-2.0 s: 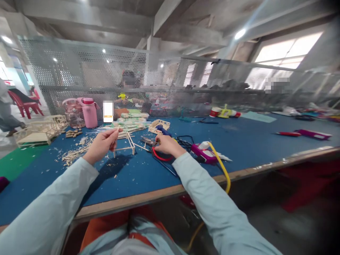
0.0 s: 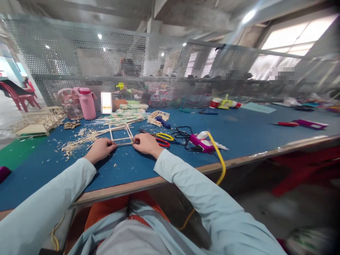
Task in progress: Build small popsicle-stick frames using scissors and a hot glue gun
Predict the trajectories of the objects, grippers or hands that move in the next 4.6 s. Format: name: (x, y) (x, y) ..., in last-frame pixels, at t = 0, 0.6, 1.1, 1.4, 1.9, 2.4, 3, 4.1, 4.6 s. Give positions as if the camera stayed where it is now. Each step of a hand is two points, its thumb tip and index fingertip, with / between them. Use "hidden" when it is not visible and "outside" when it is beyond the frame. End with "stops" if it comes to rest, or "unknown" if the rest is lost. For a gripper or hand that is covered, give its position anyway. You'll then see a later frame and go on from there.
small wooden stick frame: (121, 134) (121, 132) (120, 133) (119, 132) (120, 134) (119, 133) (117, 129) (119, 126) (123, 136)
thin wooden stick: (124, 145) (122, 144) (121, 143) (120, 143) (121, 144) (121, 141) (122, 135) (140, 130) (153, 125)
left hand: (117, 145)/(116, 148) (118, 145)/(116, 148) (117, 147)/(115, 149) (117, 147)/(115, 148) (114, 144)/(113, 147) (114, 142)/(112, 146) (118, 139)/(116, 145) (125, 132)/(122, 137) (128, 153)/(125, 156)
right hand: (135, 144)/(134, 144) (131, 145)/(129, 145) (129, 143)/(129, 145) (128, 143)/(128, 145) (138, 136)/(135, 134) (137, 142)/(134, 142) (129, 137)/(126, 135) (138, 129)/(133, 125) (150, 127)/(148, 119)

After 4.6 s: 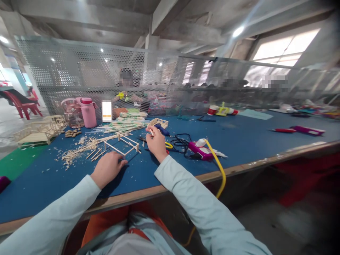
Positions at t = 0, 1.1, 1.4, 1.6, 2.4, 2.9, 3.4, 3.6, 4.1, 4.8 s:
small wooden stick frame: (122, 145) (124, 128) (124, 130) (122, 131) (125, 133) (125, 133) (106, 123) (117, 140) (115, 138) (115, 138)
thin wooden stick: (151, 132) (136, 136) (133, 129) (128, 134) (127, 133) (127, 134) (139, 132) (149, 126) (128, 140) (126, 146)
left hand: (127, 161)/(124, 164) (119, 130)/(120, 134) (121, 135)/(121, 139) (123, 135)/(122, 140) (125, 137)/(124, 142) (125, 137)/(124, 143) (117, 137)/(116, 141) (115, 144)/(115, 148) (129, 133)/(128, 131) (131, 138)/(133, 141)
right hand: (149, 135)/(146, 127) (135, 132)/(138, 131) (131, 123)/(131, 127) (125, 131)/(126, 133) (124, 133)/(124, 135) (124, 132)/(125, 134) (135, 129)/(136, 132) (147, 122)/(146, 125) (127, 141)/(123, 140) (155, 151)/(162, 153)

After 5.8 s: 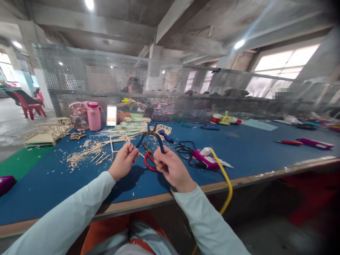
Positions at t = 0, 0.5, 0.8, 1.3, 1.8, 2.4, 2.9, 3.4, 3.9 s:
dark blue-handled cutting pliers: (151, 137) (148, 143) (144, 149) (144, 149) (143, 150) (143, 151) (144, 152) (159, 143) (176, 153)
left hand: (139, 147)/(130, 153) (132, 143)/(134, 153) (135, 146)/(138, 148) (135, 147)/(135, 153) (135, 148)/(133, 157) (136, 149)/(137, 155) (137, 147)/(138, 153) (133, 141)/(135, 146) (135, 144)/(135, 145)
right hand: (156, 151)/(161, 154) (151, 158)/(142, 138) (149, 160)/(140, 142) (151, 160)/(141, 139) (150, 161)/(139, 140) (148, 160)/(141, 144) (150, 166)/(140, 161) (160, 154)/(152, 148) (151, 161)/(154, 156)

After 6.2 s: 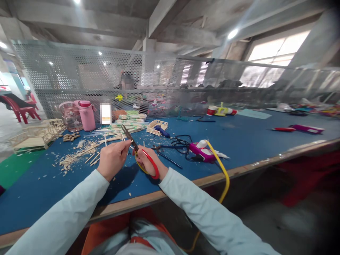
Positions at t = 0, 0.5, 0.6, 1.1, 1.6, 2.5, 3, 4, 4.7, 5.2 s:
scissors with red and yellow handles: (140, 154) (150, 153) (153, 158) (160, 152) stops
thin wooden stick: (131, 144) (118, 136) (109, 130) (114, 146) (115, 157) (115, 147) (117, 153) (118, 140) stops
left hand: (128, 144)/(130, 143) (118, 139)/(119, 137) (108, 135)/(109, 130) (116, 147)/(115, 137) (111, 155)/(106, 142) (110, 153)/(107, 139) (108, 154)/(107, 140) (113, 141)/(107, 135) (113, 142)/(108, 135) (114, 144)/(109, 136)
right hand: (138, 150)/(134, 157) (140, 151)/(147, 149) (149, 158)/(153, 154) (117, 147)/(116, 147) (124, 156)/(123, 158) (125, 151)/(121, 152) (127, 154)/(125, 150) (128, 142)/(128, 141) (126, 139)/(124, 139) (127, 140)/(125, 139)

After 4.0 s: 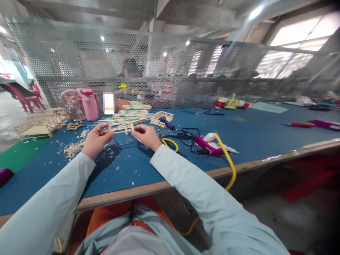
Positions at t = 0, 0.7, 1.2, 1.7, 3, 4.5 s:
small wooden stick frame: (121, 129) (121, 128) (121, 128) (122, 127) (122, 126) (122, 136)
thin wooden stick: (122, 131) (120, 130) (122, 131) (122, 130) (123, 130) (134, 152)
left hand: (117, 132)/(111, 125) (117, 132)/(111, 126) (117, 134)/(113, 126) (117, 133)/(113, 125) (116, 133)/(112, 124) (124, 144)/(124, 146)
right hand: (132, 132)/(132, 132) (130, 130)/(128, 129) (131, 130)/(129, 130) (131, 130)/(129, 131) (134, 130)/(135, 126) (144, 149)/(144, 152)

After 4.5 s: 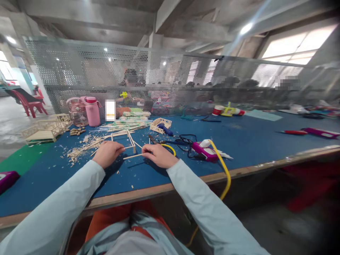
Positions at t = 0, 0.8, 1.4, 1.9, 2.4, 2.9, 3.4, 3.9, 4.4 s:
small wooden stick frame: (123, 142) (120, 135) stops
scissors with red and yellow handles: (167, 149) (159, 149) (152, 148) (144, 152) (145, 154) (148, 154) stops
thin wooden stick: (133, 157) (145, 143) (135, 140) (134, 139) (135, 140) (136, 141) (135, 140) (137, 141) (139, 144)
left hand: (125, 149)/(124, 151) (145, 143)/(148, 146) (139, 138)/(140, 143) (137, 137)/(137, 144) (137, 140)/(139, 146) (136, 142)/(137, 150) (136, 142)/(136, 143) (137, 144)/(139, 142) (139, 147)/(142, 147)
right hand: (143, 154)/(143, 157) (160, 151)/(164, 145) (148, 159)/(145, 143) (141, 153)/(137, 148) (141, 157)/(135, 149) (145, 160)/(142, 158) (139, 158)/(137, 151) (144, 158)/(134, 148) (143, 152)/(137, 152)

